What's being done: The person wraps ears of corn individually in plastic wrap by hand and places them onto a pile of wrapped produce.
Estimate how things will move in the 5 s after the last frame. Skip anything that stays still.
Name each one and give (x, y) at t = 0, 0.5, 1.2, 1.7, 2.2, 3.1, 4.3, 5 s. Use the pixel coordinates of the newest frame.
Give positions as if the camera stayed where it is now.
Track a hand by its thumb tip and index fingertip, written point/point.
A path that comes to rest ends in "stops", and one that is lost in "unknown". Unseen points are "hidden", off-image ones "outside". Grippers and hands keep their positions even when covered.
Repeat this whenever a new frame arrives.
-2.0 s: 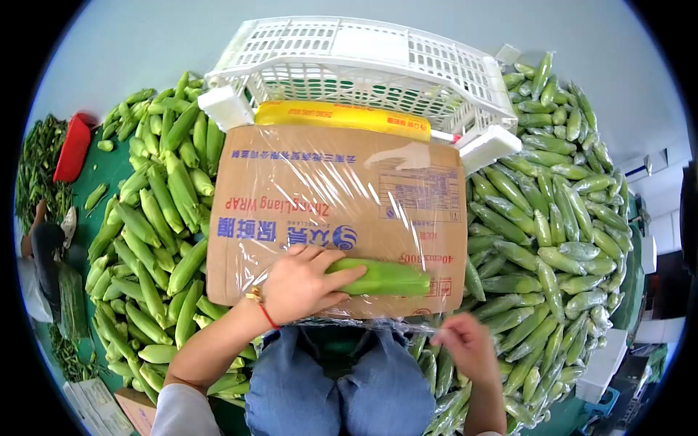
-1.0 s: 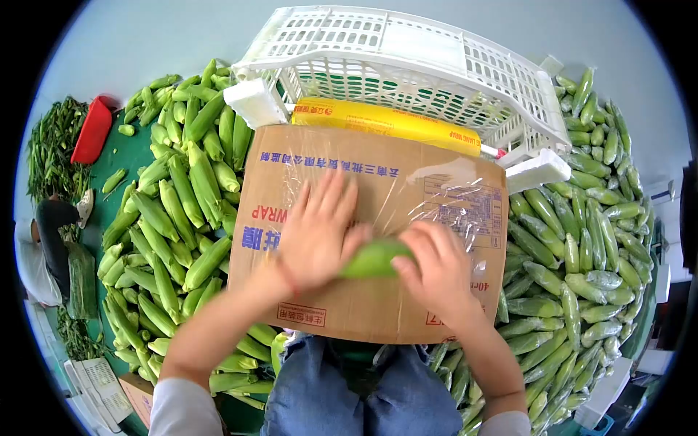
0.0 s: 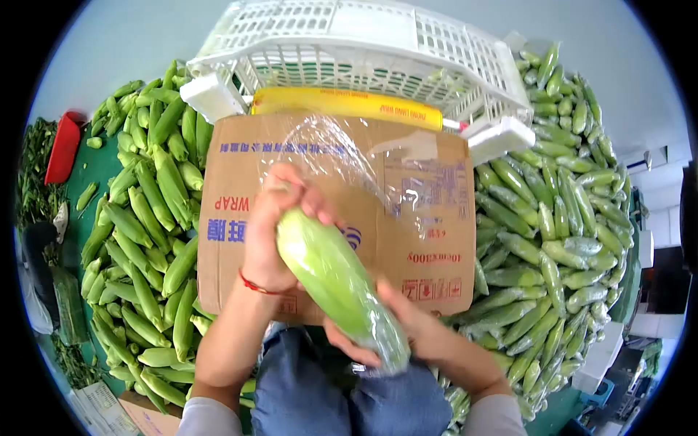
ear of corn in green husk: (340, 286) (449, 296) hidden hidden hidden hidden hidden hidden
ear of corn in green husk: (182, 265) (182, 265) (182, 265) (182, 265) (145, 232) (326, 254) (359, 284) (461, 293)
left hand: (280, 191)/(286, 181) (384, 327)/(393, 278) (267, 171)/(271, 154) (228, 348)/(229, 338) (168, 266)/(138, 247) (313, 234)/(300, 226) (324, 215)/(344, 161) (406, 332)/(410, 277)
right hand: (374, 298)/(322, 308) (557, 266)/(553, 228) (416, 216)/(409, 191) (433, 309)/(433, 311) (425, 317)/(425, 314) (349, 238)/(368, 232) (383, 257)/(326, 317) (554, 249)/(538, 212)

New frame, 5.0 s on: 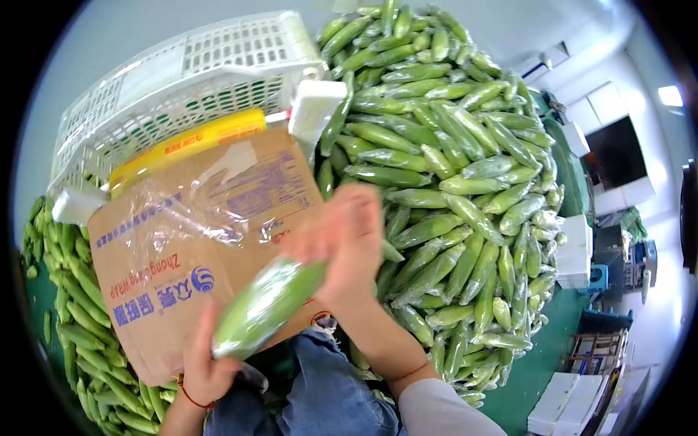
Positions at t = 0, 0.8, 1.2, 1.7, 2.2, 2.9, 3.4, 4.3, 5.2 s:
ear of corn in green husk: (129, 393) (129, 393) (129, 393) (122, 361) (182, 315) (181, 333) (161, 238) (164, 330) (367, 245)
left hand: (247, 356)/(240, 300) (121, 267)/(115, 261) (182, 407)/(177, 403) (144, 393)/(112, 374) (200, 361)/(185, 345) (215, 375)/(183, 339) (168, 201)/(158, 166) (108, 253)/(111, 251) (315, 338)/(318, 282)
right hand: (357, 213)/(329, 176) (258, 226)/(251, 220) (321, 312)/(323, 315) (314, 330)/(313, 327) (214, 307)/(215, 276) (203, 313)/(225, 299) (183, 250)/(167, 210) (187, 321)/(169, 340) (380, 244)/(353, 230)

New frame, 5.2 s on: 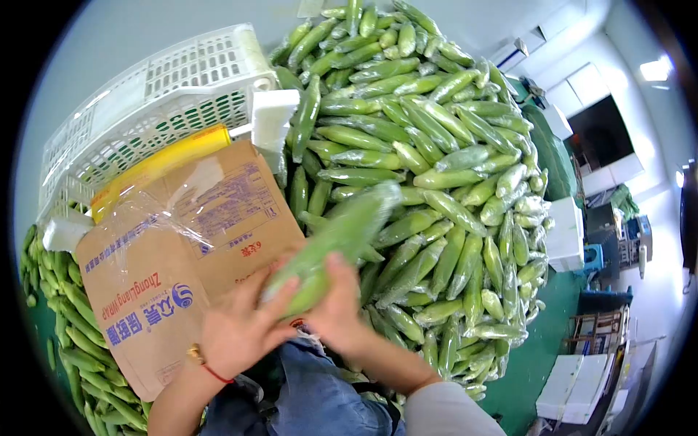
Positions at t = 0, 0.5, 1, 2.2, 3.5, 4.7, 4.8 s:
ear of corn in green husk: (142, 399) (142, 399) (142, 399) (200, 309) (207, 338) (223, 338) (244, 311)
left hand: (287, 345)/(281, 290) (127, 273)/(113, 253) (167, 406)/(164, 400) (182, 347)/(168, 325) (148, 239)/(140, 206) (200, 366)/(187, 328) (233, 367)/(202, 320)
right hand: (341, 249)/(316, 236) (252, 241)/(239, 213) (305, 300)/(303, 302) (197, 320)/(188, 297) (198, 354)/(185, 319) (218, 244)/(201, 229) (262, 240)/(249, 211)

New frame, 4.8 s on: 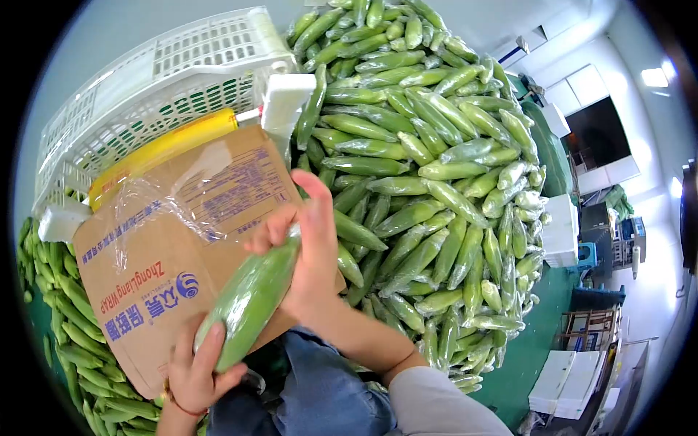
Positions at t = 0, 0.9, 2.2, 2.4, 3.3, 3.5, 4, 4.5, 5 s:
ear of corn in green husk: hidden hidden (197, 318) (178, 317) (146, 268) (153, 272) (225, 333) (161, 326) (238, 301)
left hand: (246, 360)/(214, 311) (106, 261)/(104, 254) (223, 330)/(215, 292) (205, 344)/(192, 325) (149, 240)/(124, 202) (153, 232)/(144, 190) (184, 326)/(171, 299) (97, 306)/(109, 292) (215, 369)/(182, 312)
right hand: (286, 223)/(269, 193) (228, 215)/(224, 208) (285, 307)/(279, 294) (213, 303)/(208, 276) (164, 288)/(149, 257) (180, 281)/(161, 250) (226, 331)/(235, 325) (203, 358)/(190, 318) (249, 297)/(236, 225)

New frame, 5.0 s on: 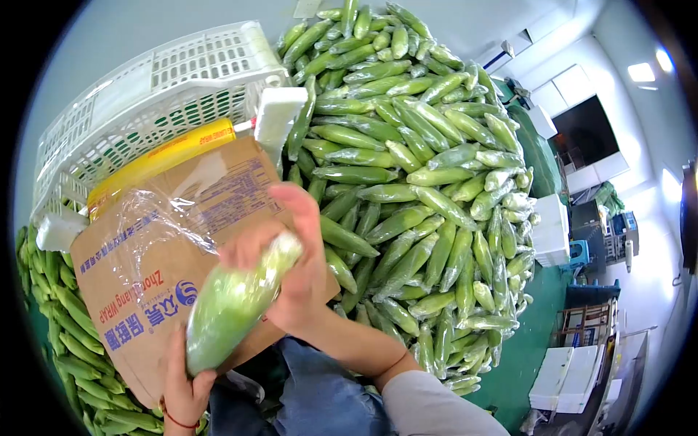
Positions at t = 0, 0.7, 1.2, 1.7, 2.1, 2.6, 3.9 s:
ear of corn in green husk: hidden hidden hidden (193, 409) (194, 337) (183, 318) (238, 364)
left hand: (218, 373)/(183, 318) (139, 315)/(117, 287) (146, 386)/(140, 382) (191, 409)/(186, 406) (195, 376)/(172, 340) (158, 374)/(153, 366) (147, 262)/(138, 227)
right hand: (255, 294)/(240, 230) (312, 253)/(314, 212) (300, 281)/(300, 282) (303, 307)/(305, 308) (307, 321)/(309, 321) (197, 302)/(197, 278) (263, 379)/(246, 344)

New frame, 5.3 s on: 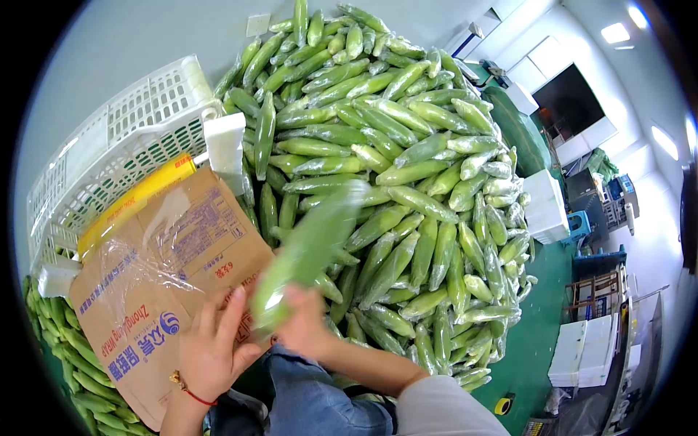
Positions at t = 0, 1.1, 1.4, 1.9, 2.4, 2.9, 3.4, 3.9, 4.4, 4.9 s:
ear of corn in green husk: (164, 430) (164, 430) (164, 430) (143, 434) (165, 349) (161, 332) (138, 312) (160, 345) (201, 394) (143, 359)
left hand: (255, 346)/(220, 294) (163, 426)/(158, 421) (178, 425)/(181, 432) outside (187, 377)/(164, 354) (142, 314)/(140, 312) (118, 272)/(102, 255) (157, 336)/(127, 302) (138, 287)/(121, 251) (103, 321)/(88, 280)
right hand: (286, 282)/(277, 265) (274, 296)/(274, 297) (275, 320)/(279, 321) (279, 323)/(280, 326) (192, 332)/(181, 307) (169, 311)/(173, 300) (164, 334)/(138, 307) (182, 351)/(149, 321) (230, 392)/(197, 362) (165, 330)/(152, 378)

